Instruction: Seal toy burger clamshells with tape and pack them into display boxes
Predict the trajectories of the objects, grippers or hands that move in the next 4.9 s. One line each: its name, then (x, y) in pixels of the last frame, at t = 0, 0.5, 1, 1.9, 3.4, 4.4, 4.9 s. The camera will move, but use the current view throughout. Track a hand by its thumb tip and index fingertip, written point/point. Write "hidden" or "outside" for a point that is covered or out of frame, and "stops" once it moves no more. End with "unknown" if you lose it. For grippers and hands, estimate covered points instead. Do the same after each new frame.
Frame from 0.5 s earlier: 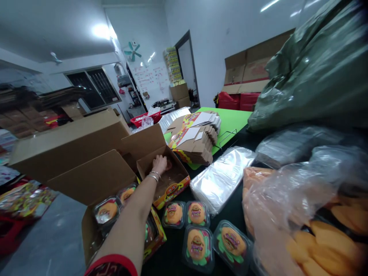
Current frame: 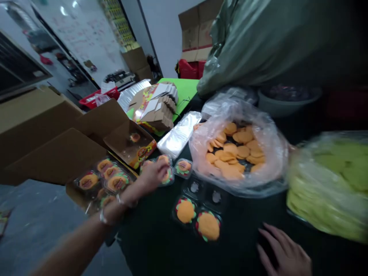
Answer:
toy burger in clear clamshell: (208, 224) (204, 217) outside outside outside hidden hidden
left hand: (164, 164)/(166, 164) (198, 238)/(190, 225) outside outside unknown
right hand: (263, 247)/(260, 234) (220, 194)/(222, 189) outside unknown

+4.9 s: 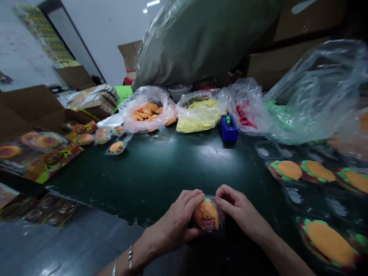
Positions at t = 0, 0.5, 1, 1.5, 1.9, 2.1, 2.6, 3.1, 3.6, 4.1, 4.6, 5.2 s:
toy burger in clear clamshell: (207, 215) (204, 212) outside outside outside outside outside outside outside outside outside outside
left hand: (197, 231)/(207, 199) (197, 229)/(193, 182) (215, 263)/(214, 264) outside outside outside outside outside outside outside outside outside
right hand: (213, 198)/(218, 205) (214, 196)/(214, 204) (239, 273)/(235, 275) outside outside outside outside outside outside outside outside outside

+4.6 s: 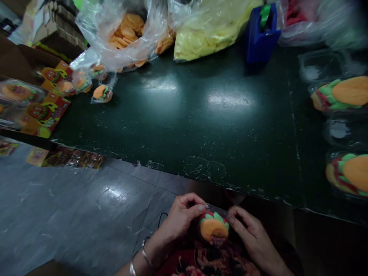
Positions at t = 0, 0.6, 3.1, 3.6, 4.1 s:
toy burger in clear clamshell: (214, 228) (232, 230) (206, 103) (207, 100) (207, 96)
blue tape dispenser: (263, 34) (263, 34) (238, 47) stops
left hand: (210, 208)/(205, 209) (219, 233)/(209, 229) (207, 98)/(209, 93) (208, 94)/(210, 92) (208, 90)/(212, 86)
right hand: (230, 216)/(231, 227) (248, 218)/(246, 226) (247, 29)/(252, 27) (256, 37)/(257, 38) (254, 37)/(257, 37)

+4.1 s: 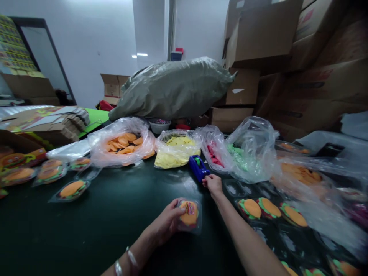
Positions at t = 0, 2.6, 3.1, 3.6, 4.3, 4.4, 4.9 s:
toy burger in clear clamshell: (189, 214) hidden outside outside stops
toy burger in clear clamshell: (72, 189) (72, 189) (72, 189) (76, 195) outside outside outside
left hand: (189, 209)/(190, 202) outside outside (57, 178)/(60, 176) outside/(191, 250) outside/(203, 257) outside

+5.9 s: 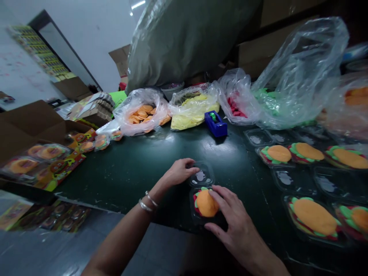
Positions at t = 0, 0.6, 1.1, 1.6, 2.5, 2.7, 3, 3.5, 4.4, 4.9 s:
toy burger in clear clamshell: (206, 202) (209, 207) (209, 209) (210, 210) (211, 212) (213, 216) (213, 212) (210, 209) outside outside
left hand: (195, 167)/(195, 163) (193, 166)/(198, 168) (194, 167)/(200, 162) (195, 173)/(203, 169) (209, 227)/(209, 193) (210, 224)/(211, 191) (208, 228)/(210, 191) (203, 191)/(202, 193) outside outside
right hand: (213, 218)/(208, 193) (211, 224)/(203, 196) (215, 222)/(213, 198) (215, 225)/(220, 193) (219, 222)/(208, 192) (222, 221)/(207, 192) (221, 221)/(210, 191) (218, 220)/(212, 194) outside outside

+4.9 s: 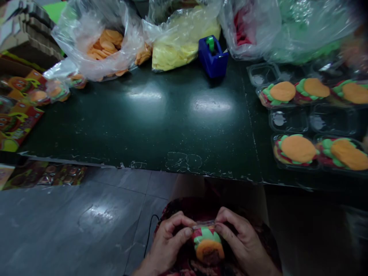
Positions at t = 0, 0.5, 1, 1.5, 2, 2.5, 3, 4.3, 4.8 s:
toy burger in clear clamshell: (208, 245) (203, 246) (201, 240) (197, 236) (191, 238) (193, 223) (198, 204) (219, 207) (214, 220)
left hand: (194, 230)/(196, 235) (198, 233)/(200, 233) (203, 223)/(209, 225) (200, 221)/(205, 223) (189, 216)/(190, 221) (180, 206)/(180, 209) (183, 207)/(182, 208) (207, 203)/(203, 197) (203, 205)/(201, 205)
right hand: (217, 224)/(220, 237) (206, 223)/(214, 232) (211, 222)/(214, 236) (205, 223)/(211, 238) (196, 222)/(206, 236) (203, 208)/(213, 222) (209, 193)/(212, 205) (238, 206)/(236, 205) (226, 233)/(229, 232)

